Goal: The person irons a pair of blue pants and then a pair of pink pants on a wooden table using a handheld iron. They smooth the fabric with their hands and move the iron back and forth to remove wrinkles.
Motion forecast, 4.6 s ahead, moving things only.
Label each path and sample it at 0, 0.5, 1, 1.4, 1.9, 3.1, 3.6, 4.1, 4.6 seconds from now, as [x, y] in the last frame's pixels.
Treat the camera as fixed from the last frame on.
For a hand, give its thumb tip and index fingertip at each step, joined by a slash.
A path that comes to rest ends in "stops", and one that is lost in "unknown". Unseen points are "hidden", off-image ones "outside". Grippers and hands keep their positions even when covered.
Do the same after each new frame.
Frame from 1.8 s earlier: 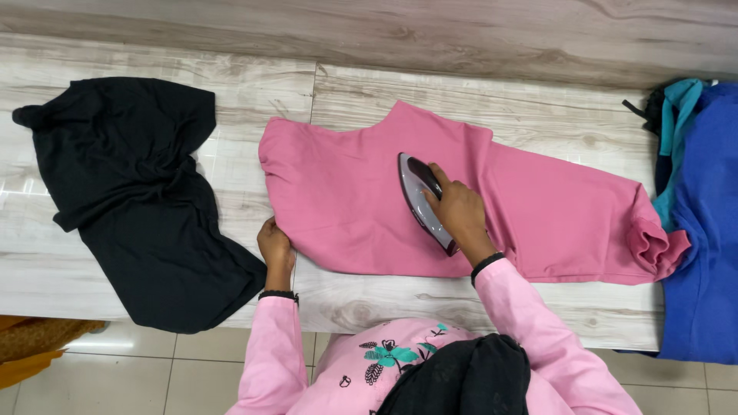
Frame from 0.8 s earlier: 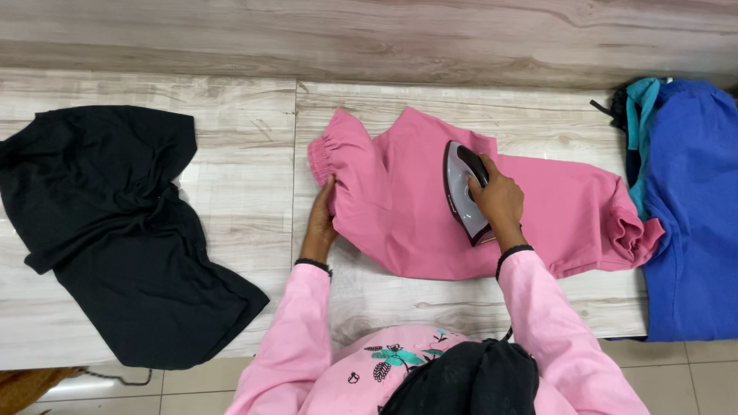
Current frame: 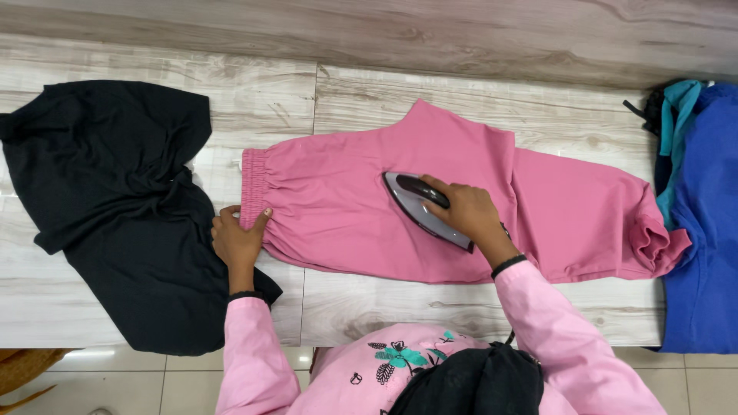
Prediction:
grey and black iron: [427, 209] [370, 195] [322, 189] [329, 188] [371, 175] [468, 184] [408, 192] [385, 199] [319, 220]
left hand: [272, 212]/[239, 212] [263, 210]/[245, 217] [259, 210]/[242, 217] [282, 183]/[274, 163] [291, 184]/[280, 158] [271, 187]/[263, 167] [249, 214]/[225, 218] stops
right hand: [427, 206]/[426, 176] [369, 191]/[372, 156] [313, 184]/[313, 152] [320, 183]/[322, 150] [368, 163]/[376, 134] [467, 169]/[484, 147] [405, 181]/[410, 151] [382, 191]/[384, 159] [312, 218]/[308, 185]

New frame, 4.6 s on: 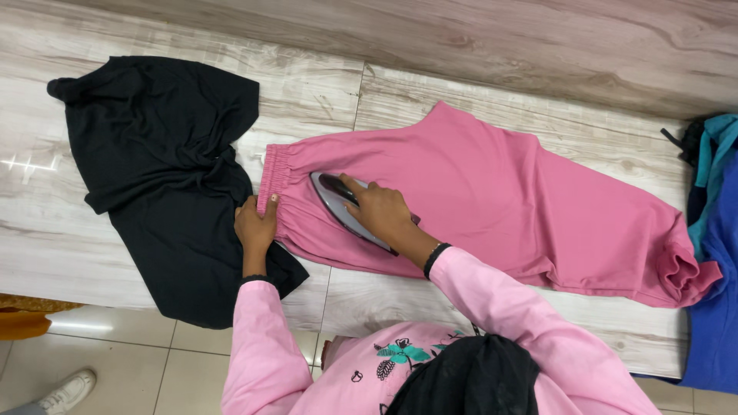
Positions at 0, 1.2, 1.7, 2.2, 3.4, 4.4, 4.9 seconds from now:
grey and black iron: [352, 209] [356, 229] [385, 259] [356, 253] [436, 262] [424, 233] [488, 225]
pink pants: [474, 210] [474, 213] [480, 219] [476, 218] [465, 215] [429, 211] [429, 211]
left hand: [277, 197]/[263, 202] [281, 198]/[266, 201] [300, 207]/[275, 199] [296, 206]/[275, 197] [292, 215]/[262, 204] [334, 216]/[326, 190] [368, 213]/[346, 187]
right hand: [346, 206]/[344, 174] [349, 230]/[344, 197] [391, 273]/[370, 245] [353, 265]/[338, 233] [436, 262]/[435, 231] [422, 234]/[423, 201] [483, 211]/[496, 185]

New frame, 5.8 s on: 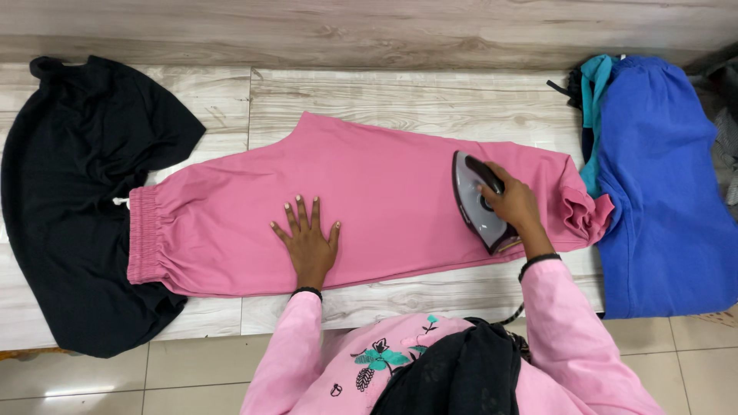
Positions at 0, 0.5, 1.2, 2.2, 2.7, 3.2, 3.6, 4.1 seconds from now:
grey and black iron: [483, 202] [449, 243] [506, 236] [536, 223] [639, 247] [630, 239] [573, 220] [462, 223]
pink pants: [364, 206] [364, 206] [362, 202] [339, 207] [342, 197] [335, 206] [342, 203] [338, 209]
left hand: [338, 222]/[314, 198] [334, 220]/[312, 194] [375, 242]/[401, 223] [380, 256]/[372, 220] [573, 238]/[547, 215] [539, 206]/[533, 208] [298, 168]/[304, 150] [358, 212]/[348, 195]
right hand: [477, 188]/[487, 161] [450, 238]/[451, 206] [501, 226]/[514, 198] [539, 215]/[556, 189] [652, 248]/[674, 234] [641, 238]/[661, 222] [581, 219]/[601, 199] [462, 218]/[475, 194]

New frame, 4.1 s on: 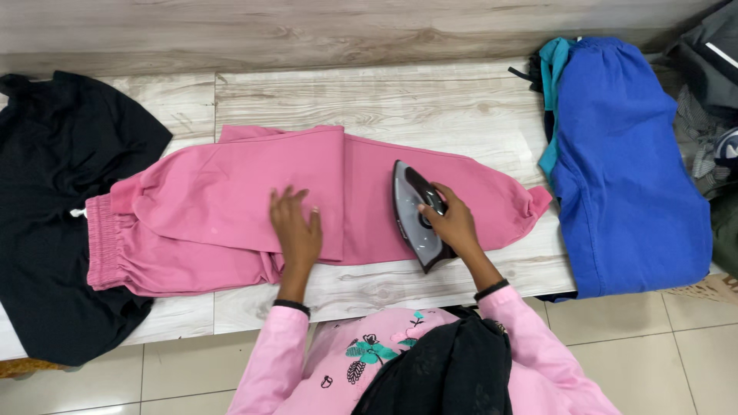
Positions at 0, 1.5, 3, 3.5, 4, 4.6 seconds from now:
grey and black iron: [421, 214] [383, 191] [512, 192] [529, 187] [402, 199] [385, 190]
pink pants: [300, 207] [296, 204] [296, 204] [312, 202] [306, 207] [314, 202]
left hand: [315, 209]/[304, 192] [341, 223]/[334, 202] [350, 224]/[341, 201] [370, 228]/[362, 215] [208, 215]/[177, 209] [364, 260]/[368, 242]
right hand: [420, 209]/[434, 185] [383, 199]/[384, 164] [519, 195]/[532, 163] [536, 188]/[552, 154] [406, 203]/[405, 167] [406, 201]/[386, 158]

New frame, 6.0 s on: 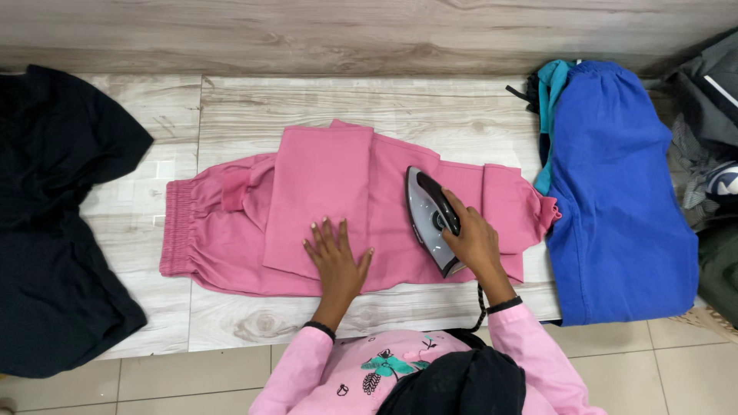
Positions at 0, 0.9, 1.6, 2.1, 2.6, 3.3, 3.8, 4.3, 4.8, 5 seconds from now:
grey and black iron: [436, 221] [433, 233] [442, 227] [361, 217] [291, 215] [290, 224] [280, 210] [271, 214] [261, 224] [257, 218]
pink pants: [363, 216] [363, 217] [336, 205] [330, 219] [330, 219] [330, 219] [330, 218] [344, 221] stops
black garment: [48, 219] [48, 219] [48, 219] [48, 219] [48, 219] [20, 216] [44, 234] stops
left hand: [371, 249]/[341, 218] [325, 243]/[320, 234] [260, 163]/[254, 144] [258, 261]/[235, 238] [256, 268]/[232, 249] [144, 192]/[110, 174] [207, 247]/[183, 241] [213, 240]/[196, 249] [199, 240]/[194, 245] [196, 238]/[190, 244]
right hand: [447, 234]/[446, 188] [448, 248]/[445, 200] [453, 241]/[456, 193] [389, 226]/[364, 191] [288, 215]/[290, 188] [288, 229]/[291, 201] [274, 211]/[282, 185] [263, 213]/[270, 188] [259, 221]/[264, 197] [254, 219]/[259, 193]

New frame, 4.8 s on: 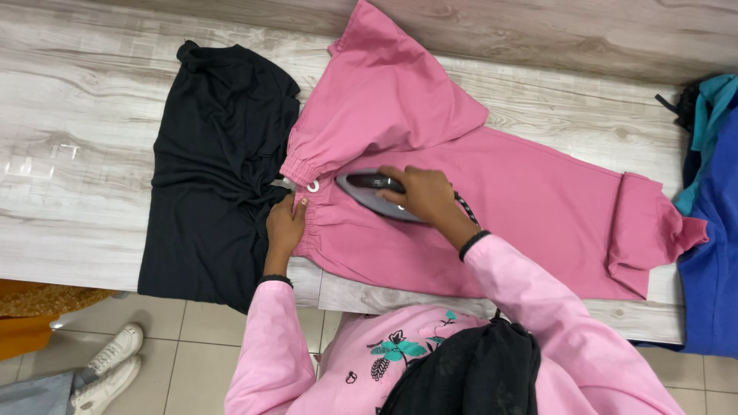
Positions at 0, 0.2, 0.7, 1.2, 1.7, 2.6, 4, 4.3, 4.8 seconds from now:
grey and black iron: [381, 195] [378, 189] [366, 207] [357, 236] [364, 228] [386, 203] [527, 191] [538, 199] [401, 222]
pink pants: [465, 205] [465, 204] [461, 200] [460, 201] [458, 201] [452, 201] [451, 201] [448, 199] [445, 199]
left hand: [308, 200]/[299, 204] [305, 197]/[297, 202] [303, 217]/[289, 217] [299, 213]/[288, 215] [294, 212]/[285, 215] [319, 181]/[282, 188] [306, 177]/[280, 182] [306, 183]/[278, 181] [304, 203]/[272, 198]
right hand: [381, 192]/[386, 169] [377, 190]/[383, 164] [362, 210]/[367, 183] [355, 248]/[356, 220] [361, 236]/[362, 209] [386, 204]/[396, 178] [532, 173]/[554, 167] [541, 183]/[562, 176] [399, 229]/[407, 201]

